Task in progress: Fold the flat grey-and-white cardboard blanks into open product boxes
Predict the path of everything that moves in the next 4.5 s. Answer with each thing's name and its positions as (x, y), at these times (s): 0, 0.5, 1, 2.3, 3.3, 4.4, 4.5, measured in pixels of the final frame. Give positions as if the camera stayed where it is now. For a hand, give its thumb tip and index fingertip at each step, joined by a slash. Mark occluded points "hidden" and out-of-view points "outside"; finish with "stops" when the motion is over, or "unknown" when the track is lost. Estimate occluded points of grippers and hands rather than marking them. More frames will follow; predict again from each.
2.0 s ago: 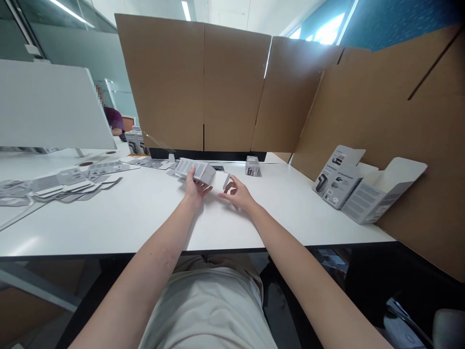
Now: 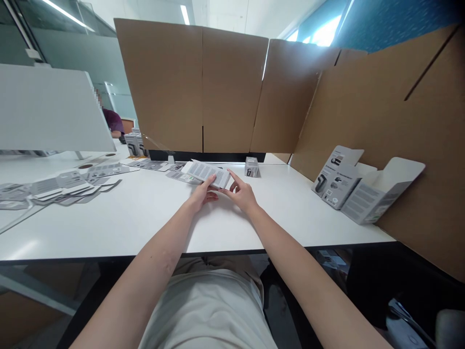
right hand: (218, 190)/(226, 169) (219, 190)/(226, 173) (219, 189)/(227, 169) (218, 191)/(226, 174) (223, 183)/(221, 175) stops

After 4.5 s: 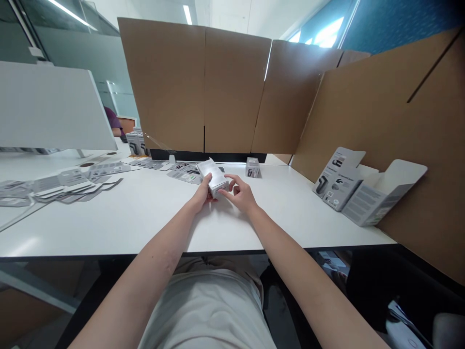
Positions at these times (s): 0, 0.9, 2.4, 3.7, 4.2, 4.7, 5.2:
grey-and-white cardboard product box: (214, 178) (216, 177) (231, 177) (236, 177) (237, 178) (282, 193) (389, 209)
grey-and-white cardboard product box: (186, 173) (186, 173) (186, 173) (188, 189) (180, 214) stops
left hand: (212, 172)/(221, 181) (215, 173)/(223, 183) (229, 202)/(222, 181) (215, 202)/(208, 199) (203, 216)/(195, 204) stops
right hand: (219, 191)/(223, 178) (218, 192)/(224, 180) (221, 188)/(232, 170) (227, 185)/(244, 169) (227, 185)/(244, 169) (272, 204)/(283, 192) (363, 214)/(398, 217)

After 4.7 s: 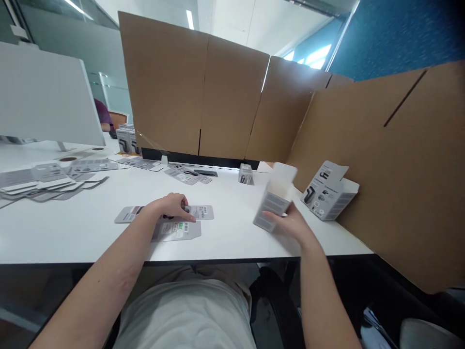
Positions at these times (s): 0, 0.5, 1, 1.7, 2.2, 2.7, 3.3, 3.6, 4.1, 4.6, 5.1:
grey-and-white cardboard product box: (274, 202) (368, 221) stops
grey-and-white cardboard product box: (169, 220) (169, 220) (173, 215) (201, 200) (203, 211) (209, 195) (203, 186) stops
left hand: (195, 221)/(186, 209) (196, 220)/(186, 209) (199, 209)/(191, 199) (201, 178)/(200, 171) (208, 192)/(206, 186) (211, 201)/(206, 180) (207, 210)/(204, 167) (203, 197)/(206, 170) (193, 187)/(208, 183) (205, 189)/(200, 167) (210, 194)/(198, 169)
right hand: (264, 211)/(274, 200) (346, 225)/(376, 228) unknown

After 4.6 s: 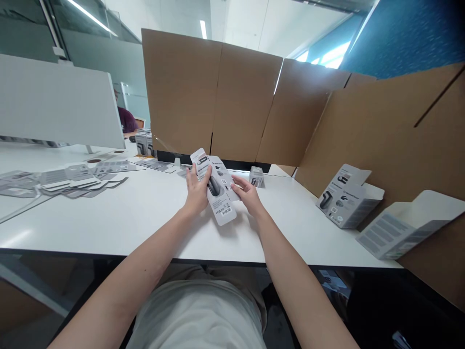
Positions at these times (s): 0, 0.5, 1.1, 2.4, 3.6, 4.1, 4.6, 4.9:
grey-and-white cardboard product box: (216, 186) (217, 188) (218, 188) (219, 187) (208, 180) (205, 181) (211, 184) (213, 183)
left hand: (217, 190)/(212, 169) (221, 196)/(210, 170) (218, 181)/(218, 185) (216, 178)/(215, 181) (204, 176)/(204, 179) (199, 174)/(201, 177) (207, 174)/(215, 181) (207, 173)/(217, 181)
right hand: (229, 184)/(228, 177) (221, 198)/(224, 171) (220, 196)/(220, 178) (231, 196)/(232, 201) (227, 192)/(233, 199) (222, 193)/(226, 195) (220, 197)/(227, 202) (220, 195)/(226, 204)

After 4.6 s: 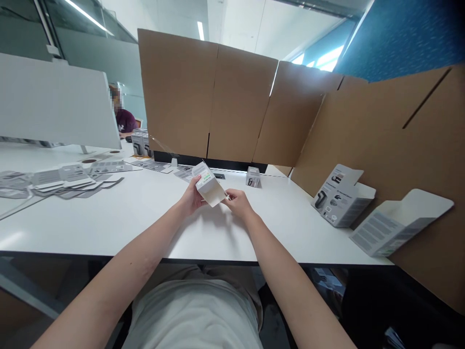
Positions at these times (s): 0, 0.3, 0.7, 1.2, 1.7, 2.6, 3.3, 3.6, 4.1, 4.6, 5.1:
grey-and-white cardboard product box: (208, 184) (209, 183) (209, 181) (215, 173) (196, 175) (196, 176) (196, 177) (193, 177) (200, 180) stops
left hand: (203, 174)/(212, 181) (203, 174)/(213, 181) (209, 178)/(214, 186) (207, 177)/(213, 179) (200, 173)/(201, 173) (201, 174)/(205, 175) (196, 172)/(204, 177) (191, 171)/(199, 176) (199, 175)/(208, 184) (204, 177)/(210, 184) (208, 179)/(211, 183)
right hand: (216, 197)/(224, 202) (216, 195)/(223, 204) (218, 192)/(221, 205) (224, 186)/(223, 197) (228, 181)/(230, 194) (230, 186)/(235, 196) (224, 186)/(225, 203) (216, 195)/(219, 190) (217, 194)/(226, 171) (213, 196)/(220, 173) (214, 196)/(222, 173)

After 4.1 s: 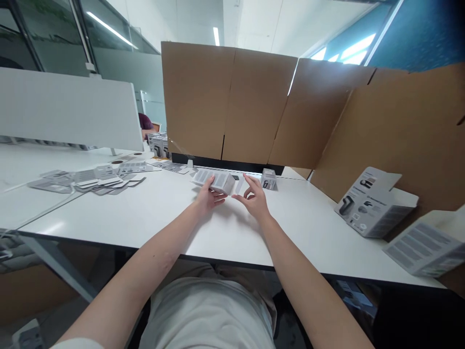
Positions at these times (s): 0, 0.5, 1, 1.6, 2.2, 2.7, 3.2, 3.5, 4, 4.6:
grey-and-white cardboard product box: (216, 181) (218, 182) (220, 182) (219, 182) (221, 186) (217, 177) (240, 195) (298, 208) (320, 214) (369, 229)
left hand: (214, 176)/(223, 185) (220, 178)/(224, 185) (223, 180)/(226, 184) (221, 178)/(225, 187) (224, 183)/(229, 187) (225, 182)/(223, 180) (238, 224)/(237, 205) (237, 221)/(235, 211) (237, 219)/(234, 213) (235, 215)/(231, 204)
right hand: (232, 195)/(241, 172) (228, 197)/(235, 174) (229, 197)/(237, 175) (230, 194)/(234, 177) (234, 192)/(231, 189) (239, 188)/(236, 186) (236, 201)/(242, 189) (297, 210)/(306, 206) unknown

